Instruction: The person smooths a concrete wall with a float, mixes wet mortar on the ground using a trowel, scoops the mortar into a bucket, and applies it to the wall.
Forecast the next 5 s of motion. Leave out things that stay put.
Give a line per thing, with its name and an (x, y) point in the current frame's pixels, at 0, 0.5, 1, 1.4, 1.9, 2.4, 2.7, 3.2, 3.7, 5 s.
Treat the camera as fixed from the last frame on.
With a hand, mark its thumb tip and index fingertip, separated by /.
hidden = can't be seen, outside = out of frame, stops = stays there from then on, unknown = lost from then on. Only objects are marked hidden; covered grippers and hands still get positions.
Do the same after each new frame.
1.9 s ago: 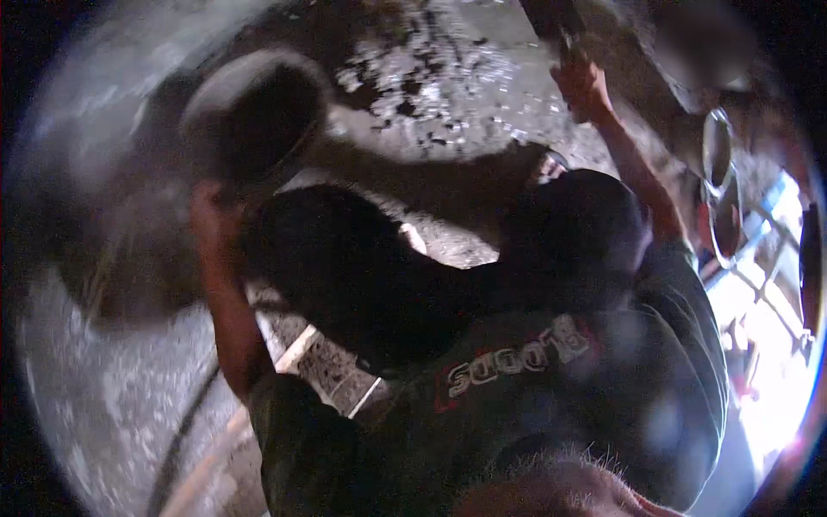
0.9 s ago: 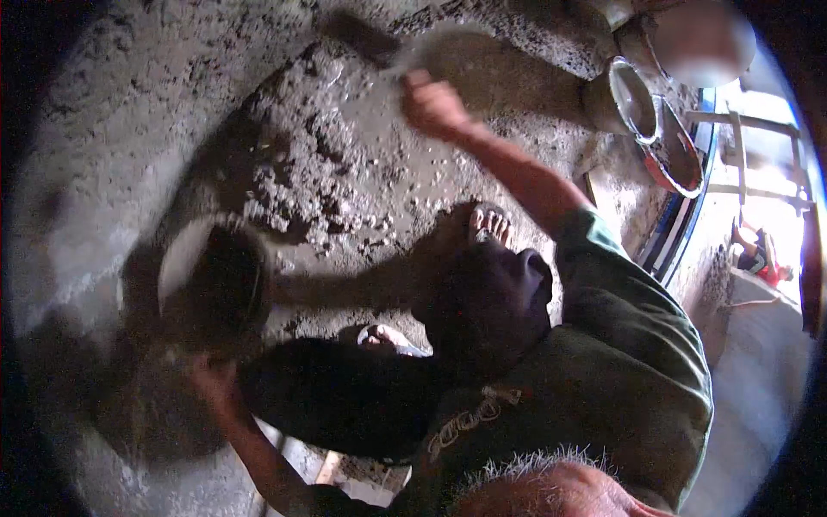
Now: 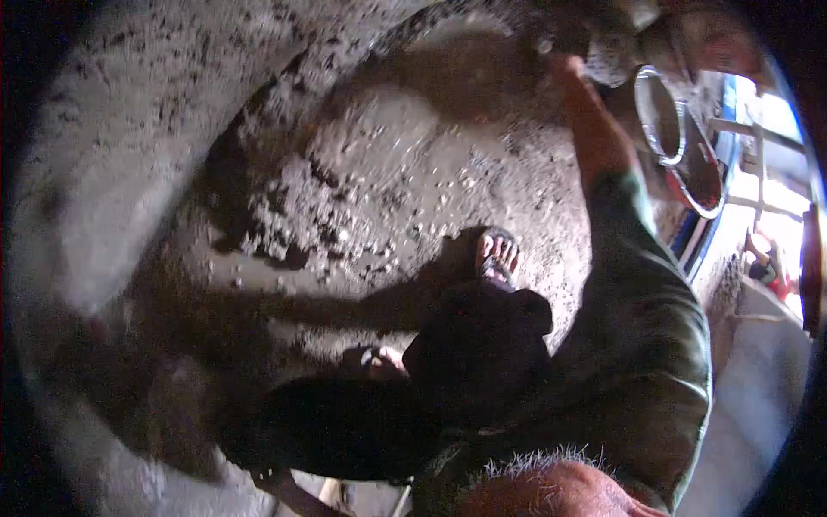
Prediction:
dark mortar bucket: (207, 394) (227, 405) (223, 351) (229, 318) (227, 330) (228, 325) (194, 313) (269, 151) hidden hidden
metal trowel with wooden handle: (563, 36) (373, 98) (434, 151) (330, 210) (438, 210) (325, 208) (192, 297) (47, 229) hidden hidden
left hand: (270, 454)/(263, 456) (260, 448)/(247, 441) (226, 408)/(227, 401) (244, 378)/(231, 373) (224, 386)/(225, 384) (239, 383)/(228, 375) (218, 377)/(206, 368) (293, 380)/(298, 334) unknown
right hand: (526, 64)/(533, 59) (390, 147)/(391, 142) (440, 194)/(440, 189) (350, 232)/(351, 225) (451, 219)/(449, 209) (361, 228)/(342, 213) (258, 269)/(219, 266) unknown

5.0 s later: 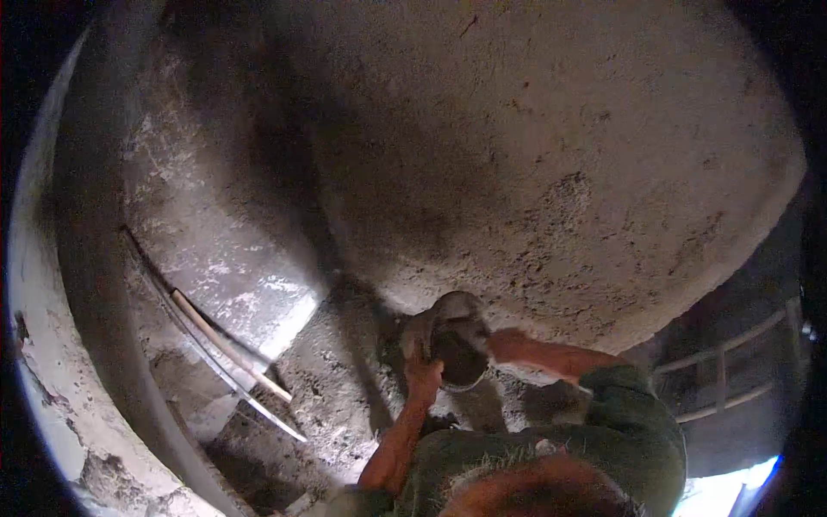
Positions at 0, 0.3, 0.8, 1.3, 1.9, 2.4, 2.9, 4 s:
dark mortar bucket: (450, 341) (436, 347) (411, 385) (348, 451) (344, 463) (366, 440) (351, 431) (294, 427)
metal trowel with wooden handle: (468, 336) (450, 359) (428, 373) (356, 426) (378, 435) (383, 433) (359, 435) (369, 138)
left hand: (439, 358)/(422, 336) (423, 373)/(406, 354) (390, 410)/(375, 385) (338, 474)/(324, 453) (336, 490)/(327, 479) (357, 466)/(344, 443) (340, 459)/(327, 434) (282, 456)/(280, 453)
right hand: (497, 354)/(497, 347) (469, 383)/(474, 372) (474, 384)/(474, 371) (415, 425)/(417, 410) (412, 440)/(418, 438) (416, 447)/(417, 440) (397, 453)/(398, 439) (362, 179)/(367, 174)

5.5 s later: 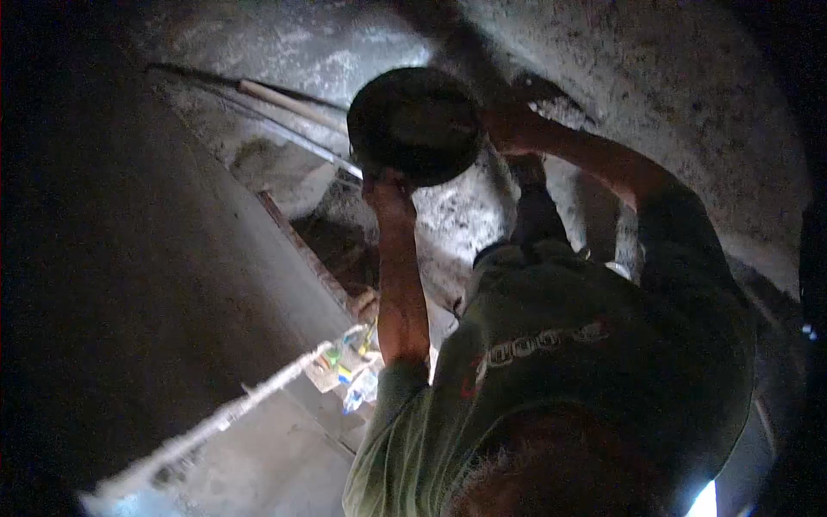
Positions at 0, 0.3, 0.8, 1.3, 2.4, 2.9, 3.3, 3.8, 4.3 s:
dark mortar bucket: (415, 127) (398, 135) (372, 192) (384, 180) (481, 178) (464, 189) (424, 229) (405, 246) (447, 221)
metal trowel with wooden handle: (437, 125) (388, 39) hidden (408, 145) (502, 180) (484, 165) (384, 232) outside (464, 220)
left hand: (388, 171)/(382, 159) (402, 190)/(386, 172) (387, 226)/(371, 219) (371, 224)/(360, 212) (476, 222)/(455, 188) (447, 231)/(428, 211) (410, 271)/(399, 263) (403, 286)/(393, 276) (447, 257)/(433, 238)
right hand: (498, 130)/(489, 121) (454, 37)/(441, 30) outside (455, 130)/(439, 121) (513, 189)/(517, 179) (549, 191)/(551, 182) (459, 209)/(450, 194) outside (488, 229)/(490, 221)

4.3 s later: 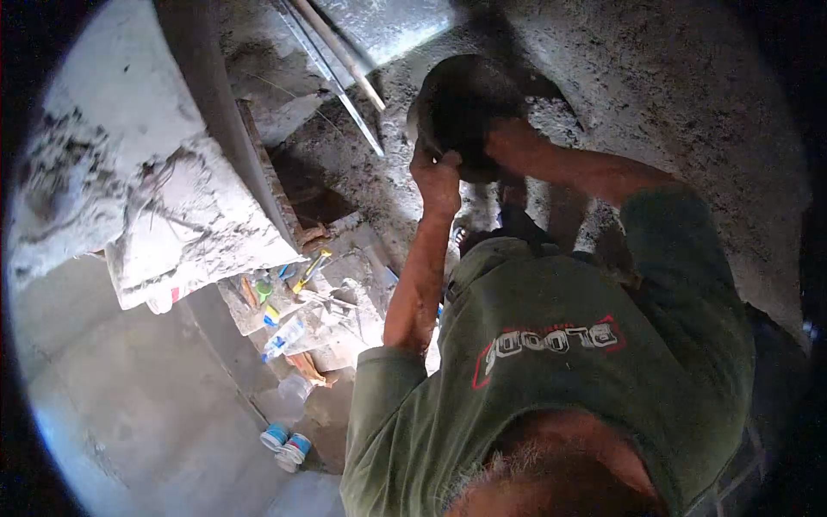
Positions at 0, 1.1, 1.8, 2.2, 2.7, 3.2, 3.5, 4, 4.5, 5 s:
dark mortar bucket: (468, 116) (515, 96) (431, 141) (406, 150) (488, 120) (553, 131) (557, 132) (437, 173) (420, 185) (537, 147)
metal trowel with wooden handle: (476, 132) (514, 106) (461, 92) (702, 26) (489, 120) (549, 139) (556, 138) (485, 164) (707, 87) (534, 147)
left hand: (456, 152)/(446, 131) (493, 133)/(478, 101) (411, 176)/(391, 166) (388, 185)/(378, 173) (461, 160)/(446, 120) (528, 168)/(522, 134) (530, 159)/(521, 124) (417, 212)/(403, 198) (399, 219)/(385, 211) (507, 189)/(477, 148)
right hand: (498, 146)/(499, 142) (552, 153)/(544, 139) (544, 100)/(535, 92) (702, 24)/(693, 20) (520, 143)/(512, 135) (564, 153)/(570, 146) (574, 179)/(581, 166) (557, 190)/(549, 170) (718, 151)/(705, 132) (562, 173)/(560, 159)

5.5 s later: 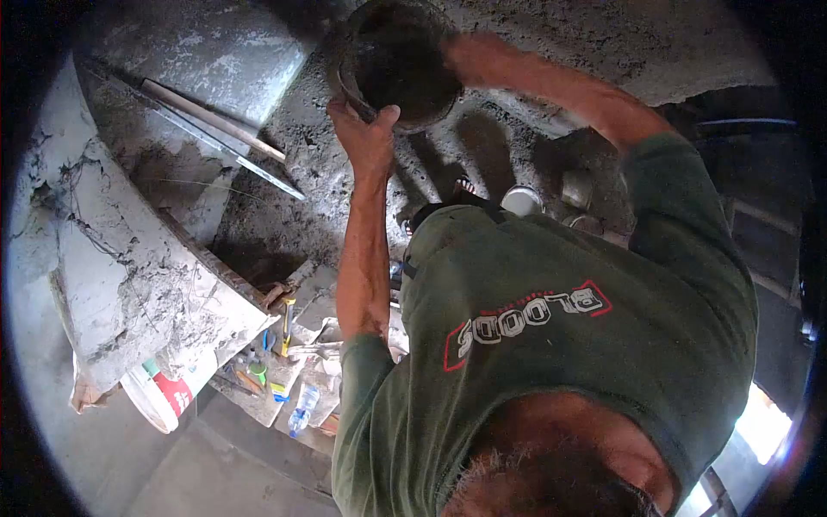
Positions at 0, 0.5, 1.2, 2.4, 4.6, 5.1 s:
dark mortar bucket: (394, 65) (438, 54) (325, 212) (322, 151) (290, 110) (292, 129)
metal trowel with wooden handle: (426, 54) (439, 80) (382, 111) (503, 258) (450, 100) (410, 122)
left hand: (398, 107)/(353, 83) (439, 94)/(406, 65) (326, 239)/(312, 247) (298, 160)/(300, 163) (286, 129)/(280, 125) (332, 133)/(329, 133)
right hand: (465, 63)/(458, 55) (457, 87)/(472, 97) (452, 87)/(446, 92) (486, 275)/(491, 279) (439, 122)/(441, 120) (427, 134)/(435, 130)

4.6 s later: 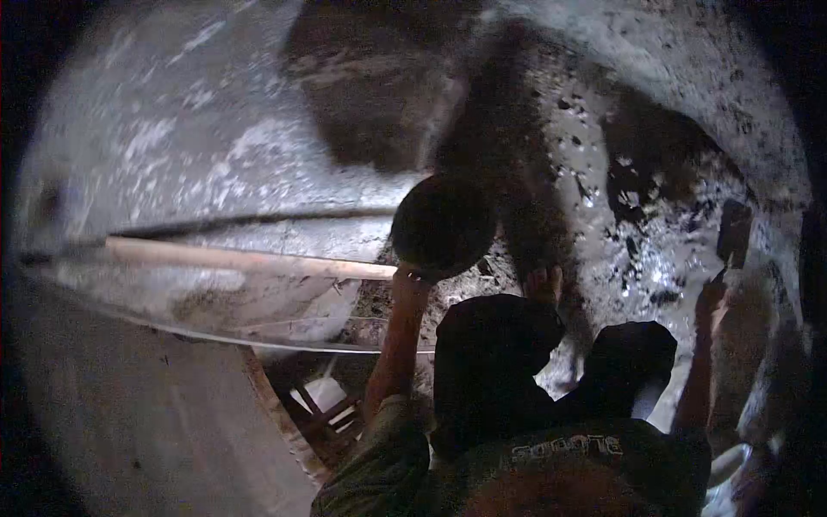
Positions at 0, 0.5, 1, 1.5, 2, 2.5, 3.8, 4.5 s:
dark mortar bucket: (443, 226) (450, 259) (440, 242) (454, 232) (461, 222) (467, 214) (537, 211) (541, 172)
metal trowel with wooden handle: (733, 240) (668, 276) (680, 279) (727, 260) (746, 284) (689, 301) (672, 264) (764, 391)
left hand: (433, 274)/(421, 262) (529, 274)/(523, 269) (551, 269)/(542, 266) (556, 266)/(546, 262) (553, 260)/(543, 257) (552, 262)/(540, 258) (483, 226)/(485, 224) (500, 202)/(495, 193)
right hand: (708, 284)/(711, 278) (690, 319)/(702, 311) (680, 282)/(678, 280) (702, 315)/(707, 302) (733, 300)/(736, 299) (681, 319)/(684, 319) (661, 287)/(665, 284) (751, 372)/(756, 377)

